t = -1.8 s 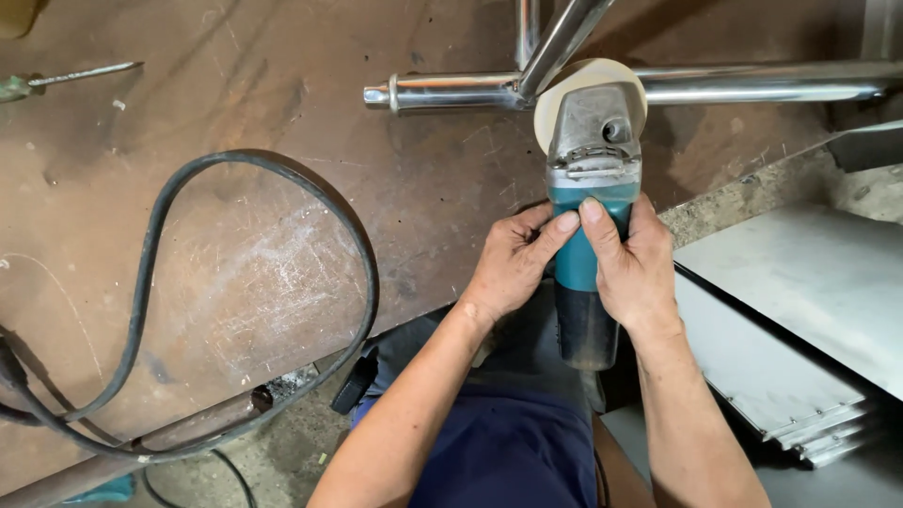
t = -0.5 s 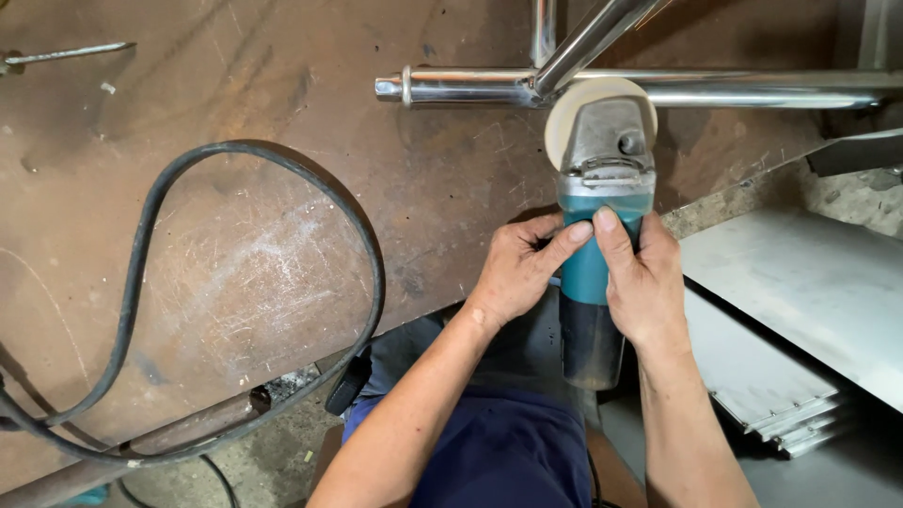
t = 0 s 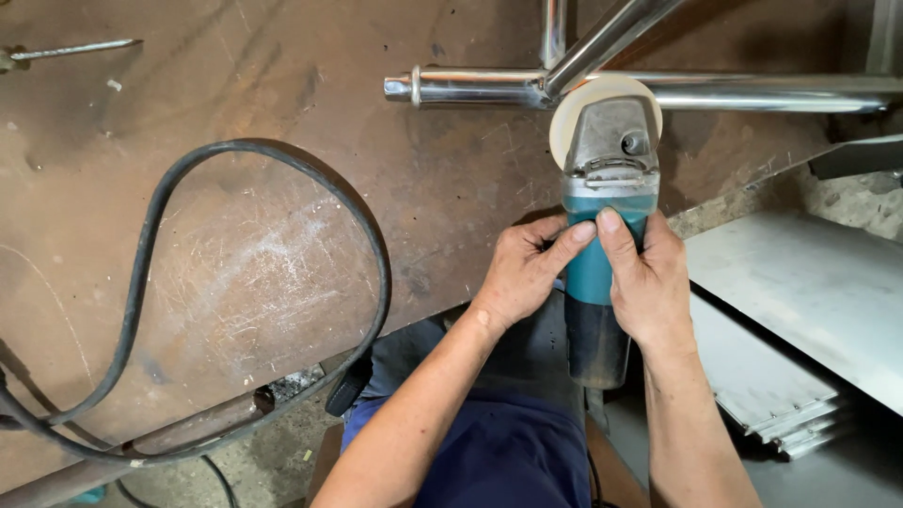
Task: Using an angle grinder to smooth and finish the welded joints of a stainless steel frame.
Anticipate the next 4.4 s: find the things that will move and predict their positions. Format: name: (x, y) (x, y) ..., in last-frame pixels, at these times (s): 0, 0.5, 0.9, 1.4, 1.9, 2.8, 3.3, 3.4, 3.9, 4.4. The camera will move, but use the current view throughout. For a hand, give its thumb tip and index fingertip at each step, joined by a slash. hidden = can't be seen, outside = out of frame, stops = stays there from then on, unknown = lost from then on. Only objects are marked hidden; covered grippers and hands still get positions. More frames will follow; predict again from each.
left hand: (587, 231)/(594, 222) (590, 230)/(597, 223) (592, 235)/(595, 224) (591, 234)/(593, 227) (576, 243)/(574, 233) (472, 235)/(471, 229) (427, 142)/(427, 162) (432, 142)/(429, 161) (375, 304)/(355, 265) (417, 338)/(385, 272)
right hand: (606, 215)/(606, 211) (611, 213)/(612, 216) (618, 218)/(612, 227) (614, 218)/(609, 232) (604, 225)/(587, 219) (499, 219)/(486, 213) (492, 130)/(444, 150) (499, 130)/(446, 145) (437, 234)/(408, 207) (424, 277)/(403, 232)

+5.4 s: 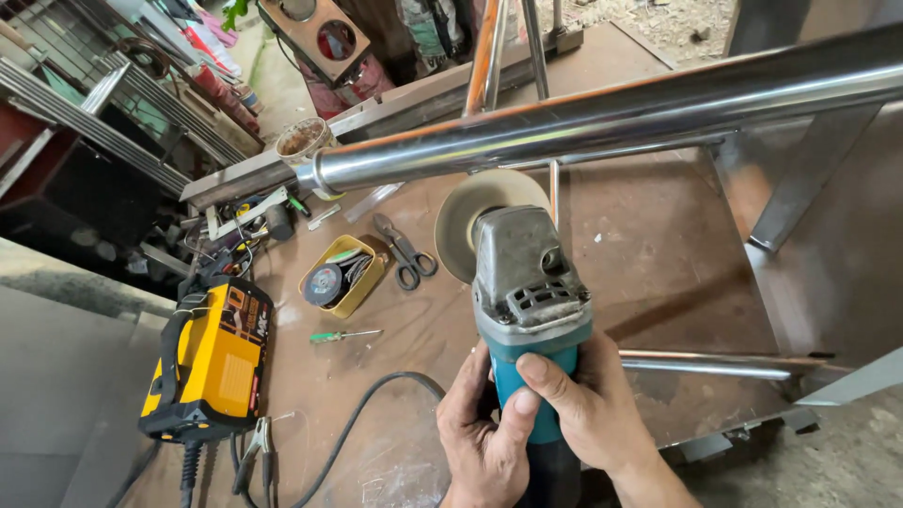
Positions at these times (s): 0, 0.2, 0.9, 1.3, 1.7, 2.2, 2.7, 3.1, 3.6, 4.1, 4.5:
left hand: (532, 390)/(505, 327) (531, 394)/(502, 328) (521, 397)/(501, 332) (539, 380)/(521, 318) (546, 359)/(522, 298) (517, 348)/(502, 292) (507, 349)/(496, 294) (483, 351)/(491, 302) (461, 353)/(480, 302) (467, 371)/(496, 318) (471, 369)/(488, 310)
right hand: (527, 363)/(513, 342) (525, 365)/(514, 340) (526, 373)/(528, 335) (576, 369)/(569, 332) (586, 359)/(572, 326) (557, 354)/(554, 320) (552, 362)/(557, 330) (512, 358)/(521, 328) (512, 364)/(544, 324) (509, 378)/(527, 344) (512, 376)/(537, 336)

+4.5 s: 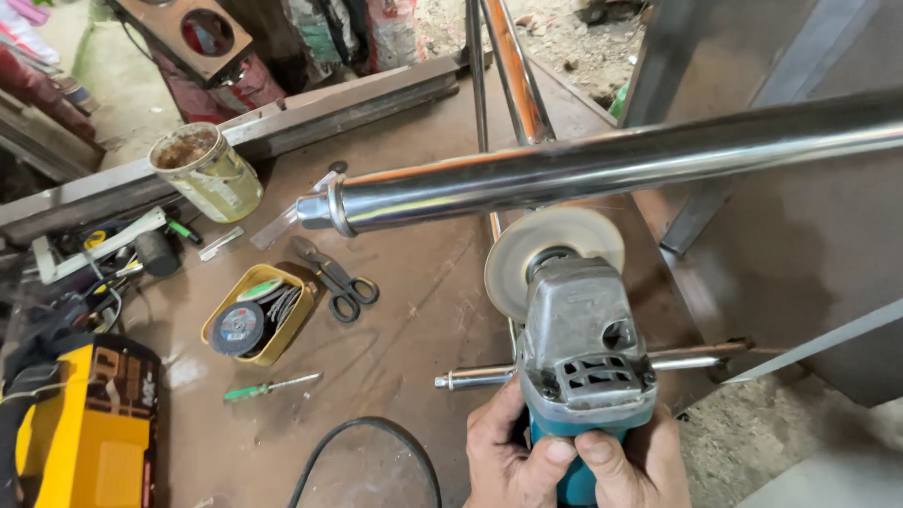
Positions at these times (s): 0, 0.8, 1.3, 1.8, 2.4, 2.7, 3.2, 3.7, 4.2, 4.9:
left hand: (569, 442)/(553, 357) (656, 447)/(597, 359) (709, 449)/(610, 360) (734, 436)/(631, 356) (767, 436)/(643, 348) (763, 430)/(654, 346) (742, 416)/(657, 346) (744, 416)/(655, 342) (722, 426)/(646, 348) (720, 425)/(643, 348)
right hand: (586, 435)/(589, 378) (638, 431)/(622, 359) (666, 424)/(614, 352) (664, 413)/(608, 356) (699, 416)/(632, 343) (695, 414)/(640, 341) (703, 403)/(638, 349) (695, 402)/(634, 349) (692, 407)/(630, 347) (681, 403)/(640, 340)

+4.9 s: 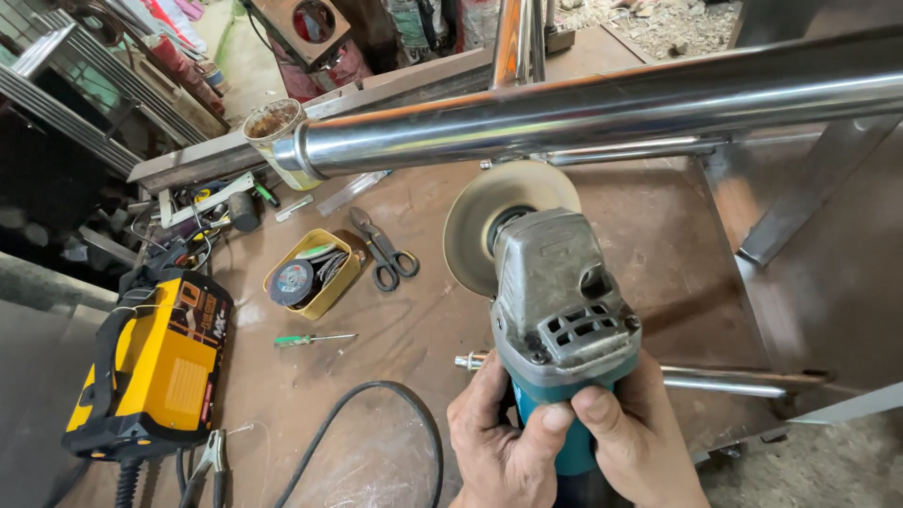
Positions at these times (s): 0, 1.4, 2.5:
left hand: (572, 406)/(541, 332) (612, 400)/(551, 335) (621, 408)/(558, 336)
right hand: (595, 395)/(592, 335) (604, 388)/(562, 342) (620, 386)/(579, 337)

